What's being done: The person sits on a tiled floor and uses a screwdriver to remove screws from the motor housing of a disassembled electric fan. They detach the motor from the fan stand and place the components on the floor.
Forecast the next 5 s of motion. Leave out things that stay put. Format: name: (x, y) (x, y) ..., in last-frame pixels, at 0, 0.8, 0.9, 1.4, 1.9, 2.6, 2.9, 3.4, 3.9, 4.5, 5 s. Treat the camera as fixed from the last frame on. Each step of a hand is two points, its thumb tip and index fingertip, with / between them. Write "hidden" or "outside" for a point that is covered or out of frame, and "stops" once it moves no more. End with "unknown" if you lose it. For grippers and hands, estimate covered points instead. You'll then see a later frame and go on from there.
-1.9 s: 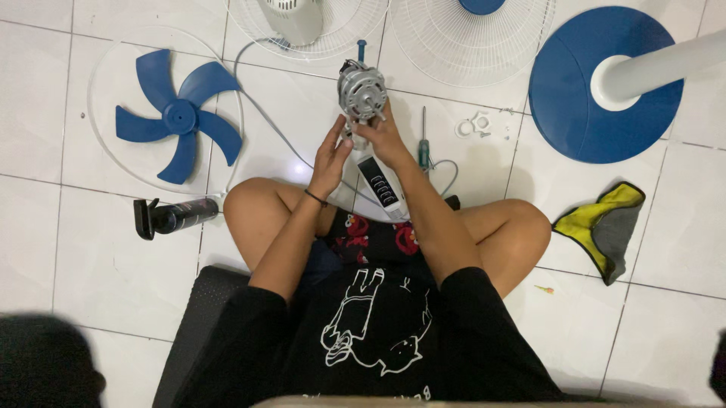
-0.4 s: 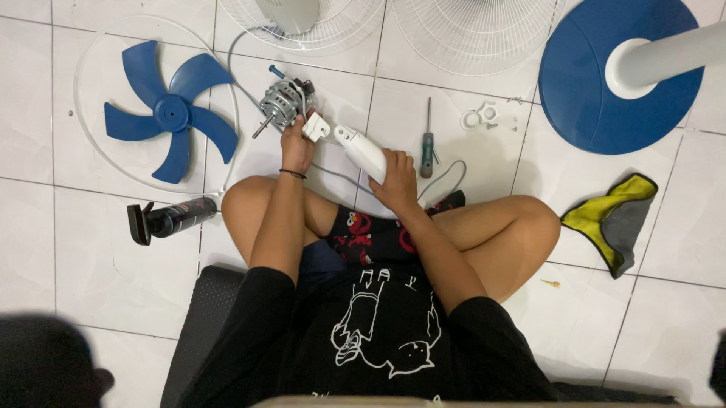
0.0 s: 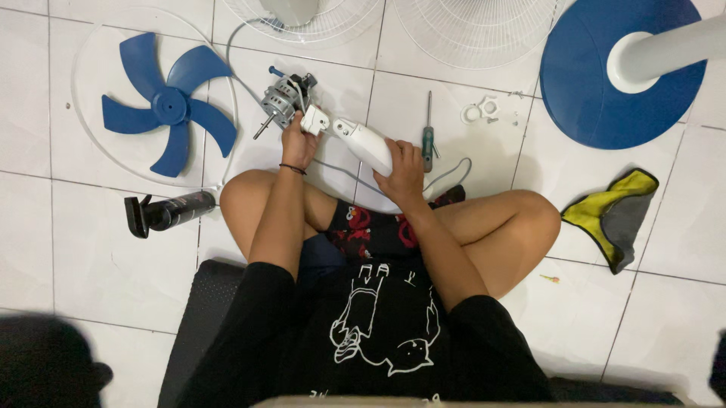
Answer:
white fan control housing: (366, 146) (385, 144) (386, 144) (382, 148) (381, 158) (378, 153) (378, 153) (376, 156) (376, 156) (379, 156) (384, 166)
green-handled screwdriver: (428, 135) (428, 135) (428, 135) (428, 135) (428, 135) (428, 135) (428, 135) (429, 132) (425, 130) (432, 130) (483, 172)
left hand: (299, 112)/(311, 107) (299, 111)/(310, 112) (299, 111)/(311, 112) (325, 145)/(327, 148) (357, 156)/(360, 153) (354, 155)/(359, 144) (360, 159)/(355, 146) (359, 164)/(353, 139) (360, 160)/(353, 139) (358, 159)/(354, 137) (355, 159)/(352, 147)
right hand: (376, 171)/(388, 139) (397, 171)/(405, 135) (397, 172)/(405, 135) (392, 175)/(398, 140) (426, 186)/(432, 155) (434, 184)/(443, 182) (428, 190)/(438, 187) (438, 158)/(447, 152) (438, 152)/(442, 141) (446, 151)/(448, 147) (496, 193)/(496, 186)

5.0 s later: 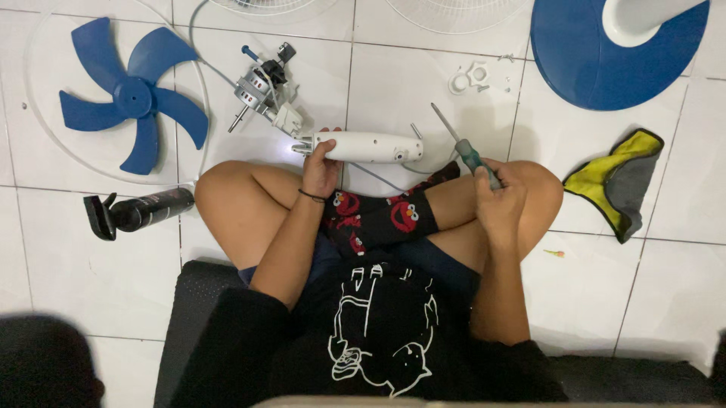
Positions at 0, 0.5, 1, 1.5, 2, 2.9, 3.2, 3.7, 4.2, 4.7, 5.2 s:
white fan control housing: (363, 147) (370, 147) (367, 147) (376, 144) (379, 143) (381, 143) (383, 143) (381, 144) (384, 139) (386, 136) (395, 135)
green-handled screwdriver: (464, 146) (399, 161) (362, 163) (356, 166) (352, 166) (344, 159) (344, 156) (342, 154) (353, 146) (349, 142) (345, 138)
left hand: (331, 143)/(328, 130) (317, 132)/(335, 125) (303, 127)/(323, 127) (311, 129)/(335, 126) (315, 130)/(342, 127) (330, 131)/(346, 125) (335, 132)/(347, 126) (333, 131)/(348, 127) (319, 123)/(348, 124) stops
right hand: (480, 168)/(480, 161) (411, 176)/(418, 163) (370, 178)/(381, 166) (362, 181)/(370, 170) (351, 182)/(363, 172) (341, 174)/(355, 171) (341, 175)/(354, 171) (345, 177)/(344, 165) (344, 148)/(372, 147) (347, 151)/(362, 145) (349, 157)/(348, 140)

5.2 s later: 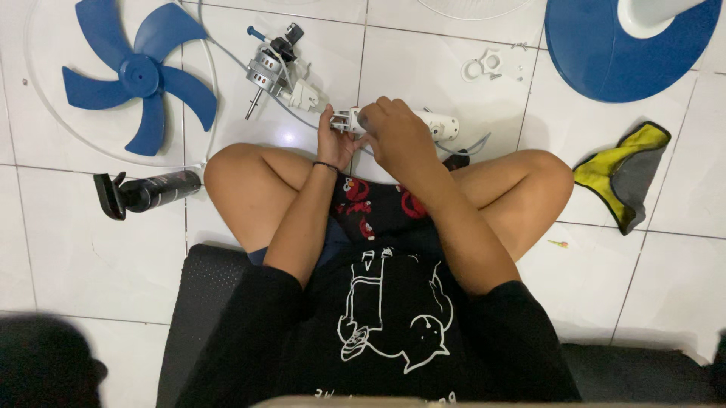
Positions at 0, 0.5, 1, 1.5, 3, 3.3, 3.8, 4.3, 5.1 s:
white fan control housing: (408, 120) (406, 120) (402, 111) (404, 110) (391, 105) (391, 105) (391, 105) (391, 105) (405, 139)
green-handled screwdriver: (363, 119) (367, 121) (370, 125) (401, 123) (607, 143) (644, 169) (573, 150) (570, 134) (564, 137)
small metal pin: (427, 110) hidden hidden hidden hidden hidden (515, 64) (370, 100) (287, 98)
left hand: (327, 107)/(357, 108) (332, 109)/(346, 116) (355, 130)/(337, 101) (353, 117)/(354, 87) (351, 104)/(357, 85) (362, 106)/(360, 101) (446, 75)/(444, 71) (337, 120)/(341, 112) (294, 110)/(295, 106)
right hand: (364, 140)/(365, 122) (359, 129)/(382, 123) (363, 128)/(385, 128) (403, 129)/(418, 121) (645, 176)/(621, 167) (675, 213)/(647, 208) (572, 173)/(583, 165) (567, 145)/(584, 127) (427, 142)/(418, 118)

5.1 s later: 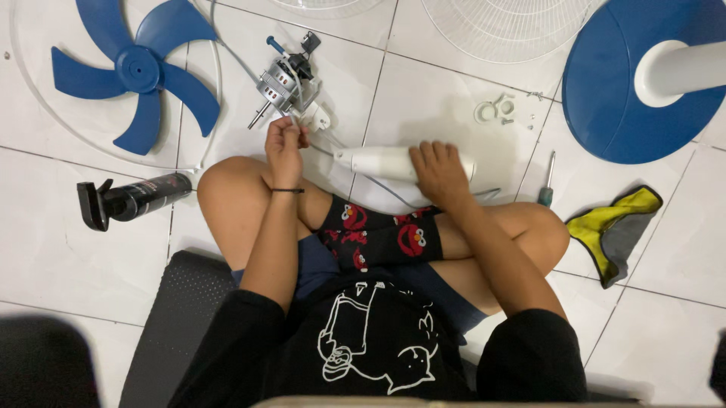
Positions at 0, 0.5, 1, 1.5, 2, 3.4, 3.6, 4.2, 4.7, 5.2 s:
white fan control housing: (399, 163) (413, 148) (415, 138) (425, 135) (437, 145) (406, 137) (412, 138) stops
green-handled screwdriver: (548, 185) (548, 185) (548, 185) (548, 185) hidden (637, 170) (539, 182) (400, 169) (383, 171) (378, 167)
small metal pin: (288, 118) (299, 117) (317, 119) (429, 148) (554, 145) (531, 149) stops
left hand: (293, 125)/(294, 121) (299, 123)/(298, 118) (316, 125)/(314, 119) (409, 152)/(399, 145) (404, 154)/(398, 125) (357, 144)/(354, 147) (354, 124)/(360, 130) (357, 125)/(364, 131) stops
right hand: (421, 172)/(415, 149) (433, 157)/(428, 139) (430, 159)/(430, 128) (424, 146)/(423, 129) (533, 134)/(544, 135) (616, 181)/(631, 171) (523, 191)/(556, 169) (403, 188)/(414, 173) (377, 193)/(396, 178) (370, 185)/(392, 179)

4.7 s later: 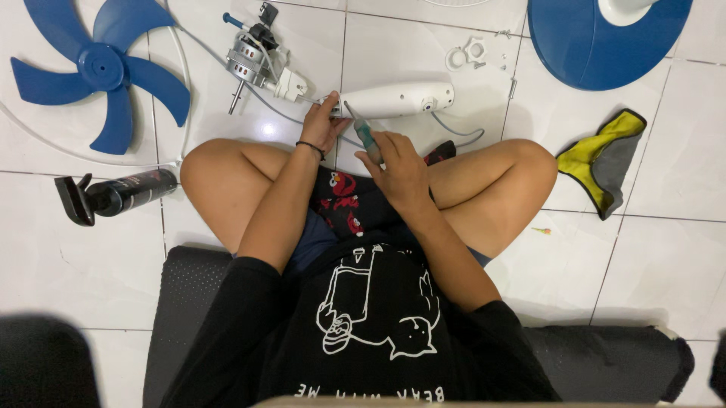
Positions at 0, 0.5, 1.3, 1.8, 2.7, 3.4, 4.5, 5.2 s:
green-handled screwdriver: (363, 131) (359, 130) (355, 115) (347, 108) (354, 110) (360, 121) (357, 124) (359, 118)
right hand: (358, 153)/(375, 133) (351, 146)/(372, 137) (347, 147)/(362, 118) (346, 124)/(357, 119) (350, 137)/(357, 127) (354, 130)/(380, 146) (348, 140)/(370, 139) (360, 145)/(357, 130)

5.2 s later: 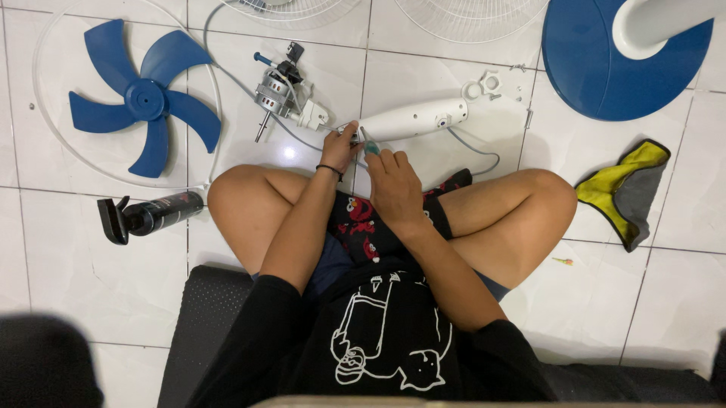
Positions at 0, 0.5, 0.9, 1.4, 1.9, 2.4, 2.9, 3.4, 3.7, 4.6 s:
white fan control housing: (408, 120) (406, 119) (395, 99) (383, 81) (388, 87) (391, 92) (391, 91) (386, 81) (382, 91) (389, 78)
left hand: (353, 121)/(357, 127) (352, 120)/(354, 130) (339, 114)/(345, 119) (328, 108)/(335, 109) (332, 109)/(335, 111) (338, 110)/(340, 113) (336, 110)/(340, 112) (334, 97)/(337, 108) (329, 100)/(339, 105) (334, 97)/(341, 101)
right hand: (370, 172)/(368, 158) (362, 167)/(387, 146) (362, 168)/(372, 154) (367, 167)/(378, 145) (365, 174)/(362, 157) (366, 168)/(374, 153) (364, 161)/(378, 149) (365, 158)/(377, 146) (362, 155)/(376, 144) (374, 157)/(388, 148)

